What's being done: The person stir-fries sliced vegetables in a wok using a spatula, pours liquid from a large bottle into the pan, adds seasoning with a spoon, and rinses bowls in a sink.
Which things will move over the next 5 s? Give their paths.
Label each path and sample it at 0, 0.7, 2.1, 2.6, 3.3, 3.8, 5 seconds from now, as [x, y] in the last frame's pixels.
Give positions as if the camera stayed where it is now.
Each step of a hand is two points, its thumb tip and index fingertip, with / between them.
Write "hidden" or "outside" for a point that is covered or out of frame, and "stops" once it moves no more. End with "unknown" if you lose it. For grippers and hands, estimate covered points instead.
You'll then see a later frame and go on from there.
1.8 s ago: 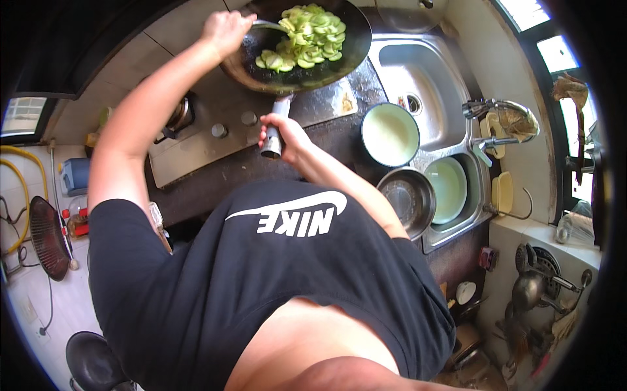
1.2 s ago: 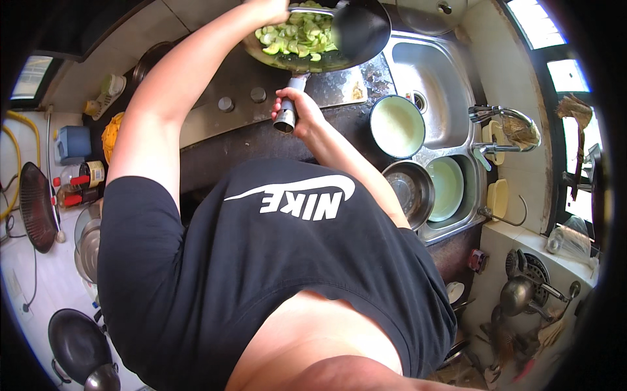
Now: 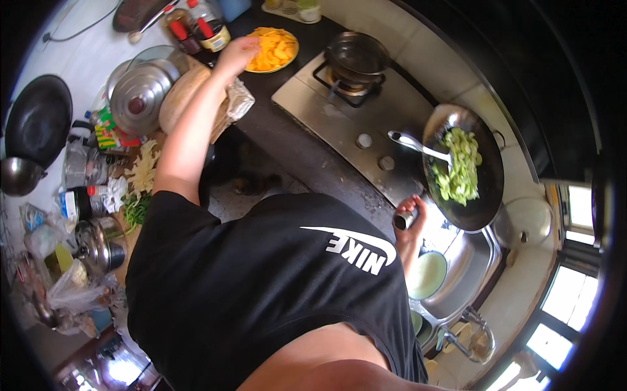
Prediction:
metal spatula: [423, 149] [423, 149] [423, 149] [423, 149] [423, 149] [443, 148] [437, 213]
large brown bottle with red handle: [184, 31] [180, 30] [345, 151] [350, 156] [306, 98] [307, 87] [432, 130]
red bottle cap: [168, 9] [171, 12] [389, 158] [397, 167] [344, 186] stops
left hand: [259, 49]/[259, 40] [185, 23]/[185, 25] [340, 152]/[339, 145] [345, 163]/[344, 153] [301, 88]/[298, 92] [308, 79]/[303, 85] [450, 152]/[443, 135]
right hand: [417, 197]/[416, 200] [352, 166]/[344, 163] [384, 168]/[398, 146] [391, 179]/[407, 160] [340, 190]/[348, 186] [412, 119]/[429, 128] [418, 243]/[420, 248]

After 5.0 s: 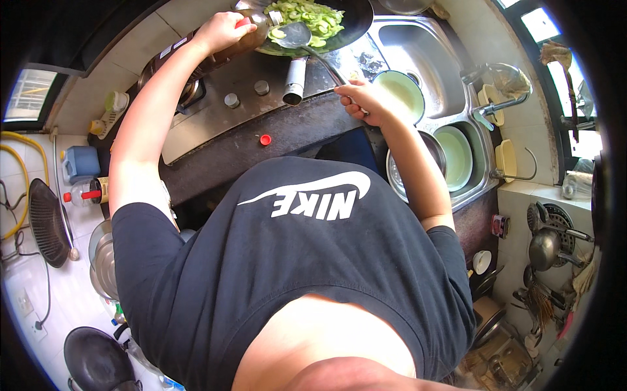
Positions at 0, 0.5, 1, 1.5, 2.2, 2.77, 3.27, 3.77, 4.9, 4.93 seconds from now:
metal spatula: [318, 59] [319, 62] [320, 60] [321, 62] [321, 63] [321, 63] [322, 63] [322, 63] [337, 48] [337, 48]
large brown bottle with red handle: [216, 41] [210, 39] [215, 34] [216, 35] [216, 34] [217, 34] [218, 34] [218, 33] [203, 103] [202, 104]
left hand: [256, 26]/[240, 29] [256, 29]/[239, 31] [263, 29]/[245, 28] [265, 32]/[248, 30] [267, 33]/[251, 31] [266, 35]/[254, 32] unknown
right hand: [337, 90]/[345, 91] [333, 93]/[339, 96] [333, 94]/[337, 95] [333, 96]/[338, 98] [334, 97]/[339, 99] [334, 98]/[338, 99] [334, 98]/[337, 99] [335, 98]/[338, 99] [360, 78]/[364, 79] [360, 78]/[364, 79]

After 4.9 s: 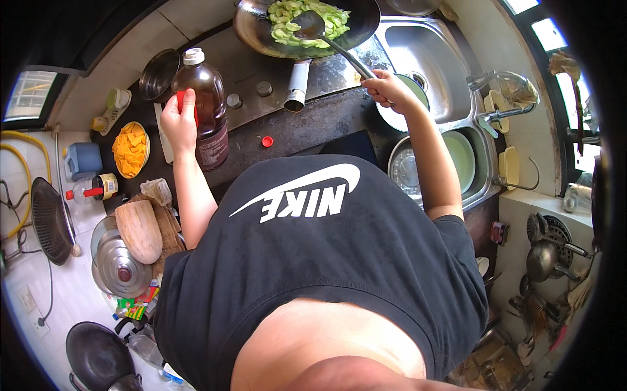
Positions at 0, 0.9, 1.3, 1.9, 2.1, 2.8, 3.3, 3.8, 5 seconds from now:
metal spatula: [341, 51] [427, 37] [452, 57] [449, 61] [446, 58] [341, 37] [330, 40] stops
large brown bottle with red handle: [202, 108] [197, 106] [197, 96] [216, 88] [216, 86] [200, 102] [187, 135] [182, 146] [159, 162]
red bottle cap: [267, 142] [267, 142] [267, 142] [267, 142] [267, 142] [267, 142] [267, 142] [254, 141] [166, 136]
left hand: [190, 90]/[194, 99] [177, 89]/[183, 99] [175, 82]/[182, 88] [192, 71]/[197, 82] [195, 70]/[199, 80] [182, 92]/[188, 95] [168, 135]/[176, 139] [176, 151]/[181, 151] [169, 163]/[165, 161]
right hand: [364, 84]/[368, 84] [444, 74]/[444, 77] [453, 85]/[456, 89] [449, 89]/[452, 91] [453, 87]/[459, 93] [373, 64]/[372, 58] [298, 151]/[301, 141] [258, 148]/[256, 135] [178, 134]/[170, 121]

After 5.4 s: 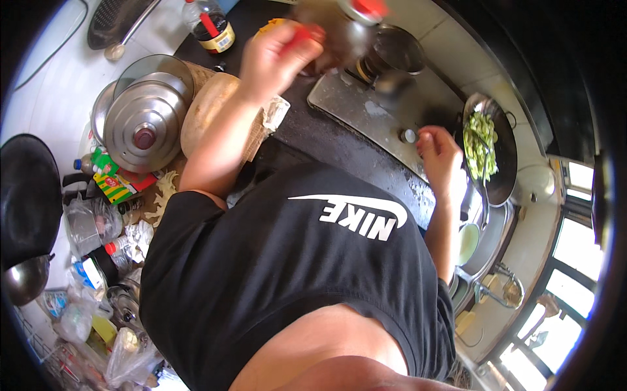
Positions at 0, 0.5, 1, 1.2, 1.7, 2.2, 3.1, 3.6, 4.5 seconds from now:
large brown bottle with red handle: [333, 34] [176, 30] [214, 26] [226, 31] [182, 42] [175, 36] [190, 32] [190, 25] [190, 25]
red bottle cap: [370, 7] hidden hidden hidden [153, 23] [159, 16] [170, 10] [175, 3] [175, 3]
clear dark-sauce bottle with yellow label: [210, 26] [210, 26] [210, 26] [210, 26] [210, 26] [210, 22] [225, 19] stops
plate of orange pumpkin slices: [269, 28] [269, 28] [269, 28] [269, 28] [287, 47] stops
left hand: [321, 50]/[320, 40] [167, 33]/[172, 30] [200, 30]/[205, 26] [212, 21]/[219, 21] [171, 51]/[177, 48] [172, 38]/[176, 35] [188, 27]/[189, 30] [310, 7]/[312, 9] outside
right hand: [422, 136]/[422, 134] [409, 160]/[402, 162] [354, 111]/[348, 114] [286, 79]/[285, 83] [264, 67]/[269, 64] [205, 28]/outside [230, 13]/[237, 13] [326, 101]/[318, 107] [362, 141]/[356, 140]

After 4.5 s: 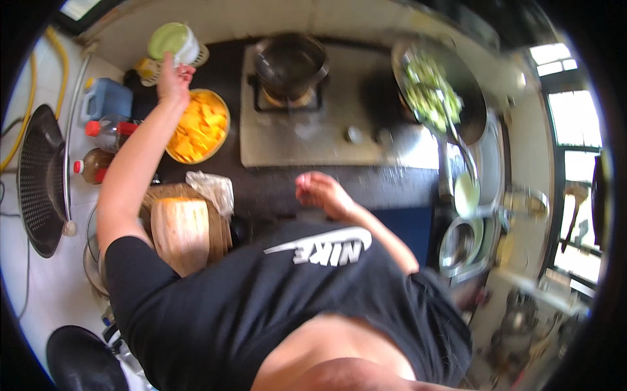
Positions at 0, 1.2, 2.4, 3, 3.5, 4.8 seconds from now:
metal spatula: [456, 137] [470, 142] [409, 61] [435, 81] [433, 85] [437, 87]
white seasoning jar with green lid: [174, 45] [344, 187] stops
left hand: [168, 55]/[178, 64] [322, 209]/[322, 205] [404, 50]/[402, 47] [436, 69]/[437, 67] [421, 92]/[414, 89] [429, 90]/[422, 87]
right hand: [308, 182]/[302, 184] [482, 162]/[478, 170] [432, 158]/[430, 164] stops

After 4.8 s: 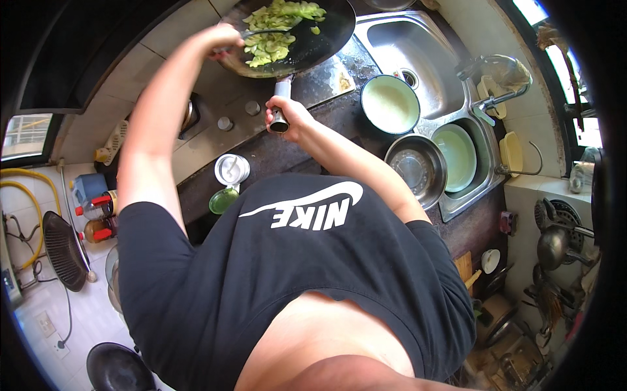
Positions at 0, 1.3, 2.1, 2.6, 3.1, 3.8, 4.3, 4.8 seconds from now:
metal spatula: [255, 33] [262, 33] [247, 26] [269, 39] [211, 61] [224, 48] [238, 28] [244, 26]
left hand: [234, 47]/[229, 49] [241, 49]/[236, 50] [214, 40]/[228, 25] [244, 55]/[242, 54] [193, 67]/[192, 80] [186, 57]/[180, 58] [205, 35]/[211, 32] [213, 38]/[222, 27]

